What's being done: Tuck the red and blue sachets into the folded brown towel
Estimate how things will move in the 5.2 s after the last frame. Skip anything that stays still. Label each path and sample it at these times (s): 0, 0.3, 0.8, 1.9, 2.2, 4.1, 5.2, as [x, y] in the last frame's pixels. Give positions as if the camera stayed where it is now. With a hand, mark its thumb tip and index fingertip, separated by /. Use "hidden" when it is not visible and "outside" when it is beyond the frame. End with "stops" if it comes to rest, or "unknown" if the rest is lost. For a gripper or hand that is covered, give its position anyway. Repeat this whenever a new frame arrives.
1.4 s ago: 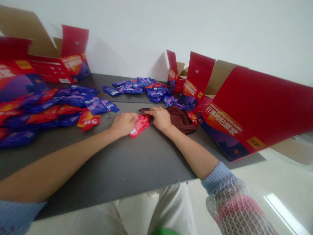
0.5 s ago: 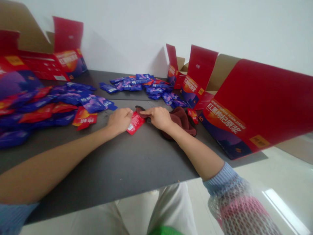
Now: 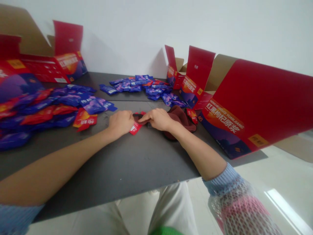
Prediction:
brown towel: [178, 119] [176, 120] [180, 119] [178, 120] [179, 120] hidden [172, 124]
red sachet: [137, 125] [136, 125] [140, 123] [135, 127] [138, 126] [137, 127] [128, 129]
left hand: [131, 116]/[130, 120] [133, 116]/[131, 120] [134, 117]/[132, 121] [134, 118]/[131, 123] [134, 118]/[131, 124] [141, 127]/[134, 125] [146, 142]/[138, 140]
right hand: [150, 120]/[137, 120] [147, 124]/[133, 128] [156, 114]/[146, 114] [152, 117]/[140, 121] [155, 114]/[146, 115] unknown

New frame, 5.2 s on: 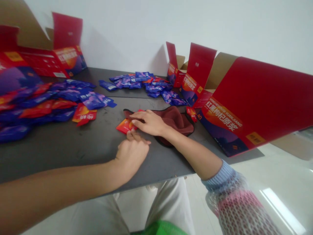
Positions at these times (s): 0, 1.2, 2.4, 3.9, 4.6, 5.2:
brown towel: [171, 121] [172, 116] [174, 117] [165, 115] [162, 115] [157, 114]
red sachet: [127, 125] [130, 123] [123, 122] [121, 122] [122, 120] [121, 125]
left hand: [145, 138]/[137, 136] [148, 140]/[138, 143] [148, 138]/[139, 140] [148, 136]/[139, 138] stops
right hand: [134, 121]/[130, 117] [144, 114]/[143, 104] [149, 112]/[143, 112] [142, 117]/[131, 118] [140, 123]/[129, 125] [131, 124]/[120, 119]

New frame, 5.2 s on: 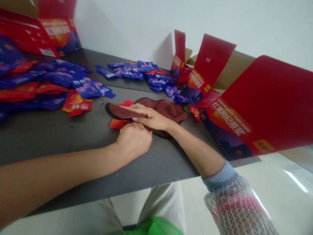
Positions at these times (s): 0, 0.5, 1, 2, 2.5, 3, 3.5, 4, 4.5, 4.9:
brown towel: [161, 111] [163, 110] [167, 111] [175, 110] [177, 110] [170, 113] [173, 112] [177, 114] [168, 113] [177, 114]
red sachet: [120, 120] [120, 116] [124, 110] [122, 107] [126, 99] [128, 120] [132, 120] stops
left hand: [148, 131]/[140, 133] [148, 132]/[140, 131] [146, 128]/[140, 126] [133, 118]/[122, 113] [121, 105]/[124, 96] [121, 117]/[134, 120] [130, 124]/[137, 114] [124, 125]/[125, 102] [124, 129]/[129, 101] [127, 129]/[128, 101]
right hand: [132, 119]/[120, 113] [132, 118]/[126, 114] [135, 118]/[126, 112] [143, 106]/[142, 101] [149, 98]/[148, 100] [140, 111]/[132, 104] [139, 111]/[145, 98] [135, 122]/[140, 103] [140, 145]/[128, 128] [142, 120]/[141, 113]

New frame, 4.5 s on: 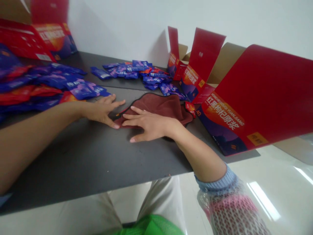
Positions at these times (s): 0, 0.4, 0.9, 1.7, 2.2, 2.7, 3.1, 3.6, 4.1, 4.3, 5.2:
brown towel: [160, 110] [169, 110] [167, 108] [159, 113] [170, 113] [157, 121] [166, 118] [157, 117] [171, 116] [173, 116] [156, 114]
red sachet: [126, 117] [126, 118] [124, 115] [122, 121] [126, 117] [118, 127] [122, 121] [121, 127] [124, 118] [125, 116] [122, 124]
left hand: [119, 127]/[123, 100] [121, 127]/[122, 100] [117, 129]/[122, 100] [116, 132]/[121, 102] stops
right hand: [132, 142]/[121, 126] [133, 118]/[134, 111] [133, 110]/[134, 101] [122, 109]/[116, 109] [143, 111]/[149, 98] [123, 122]/[119, 121] [136, 115]/[136, 115] [123, 119]/[117, 111] [140, 113]/[142, 103] [143, 109]/[145, 105] [122, 118]/[122, 113]

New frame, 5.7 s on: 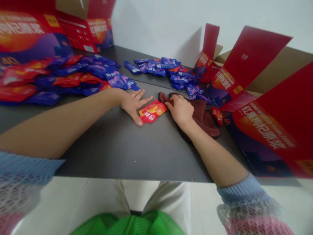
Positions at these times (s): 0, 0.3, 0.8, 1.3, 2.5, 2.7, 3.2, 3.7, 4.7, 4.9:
brown towel: [196, 116] [197, 118] [183, 116] [195, 115] [193, 115] [196, 114] [192, 116] [181, 119] [189, 119] [183, 119]
red sachet: [152, 112] [152, 112] [146, 122] [151, 114] [150, 114] [152, 112] hidden hidden hidden [142, 119]
left hand: [140, 126]/[151, 96] [141, 126]/[151, 96] [137, 127]/[145, 107] [140, 127]/[148, 95] stops
right hand: [168, 103]/[170, 100] [171, 96]/[170, 93] [151, 116]/[146, 113] [162, 105]/[158, 103] [160, 106]/[157, 102] [165, 104]/[163, 99] [156, 108]/[154, 101] [145, 117]/[143, 112] [150, 113]/[150, 106] [144, 121]/[146, 106]

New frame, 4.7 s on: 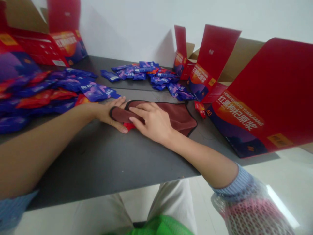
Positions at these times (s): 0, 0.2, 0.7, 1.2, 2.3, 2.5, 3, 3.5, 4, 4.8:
brown towel: [170, 117] [166, 119] [181, 112] [165, 116] [165, 113] [160, 114] [172, 110] [160, 115] [168, 112] [176, 109]
red sachet: hidden [128, 126] [137, 116] [131, 124] [130, 124] [131, 122] [133, 119] [132, 121] [130, 123] [140, 107]
right hand: [130, 119]/[130, 112] [127, 128]/[128, 113] [155, 104]/[151, 101] [135, 115]/[131, 107] [132, 120]/[129, 110] [126, 132]/[122, 118] [140, 112]/[136, 104] [130, 122]/[123, 113] [136, 118]/[133, 107] [163, 91]/[154, 98]

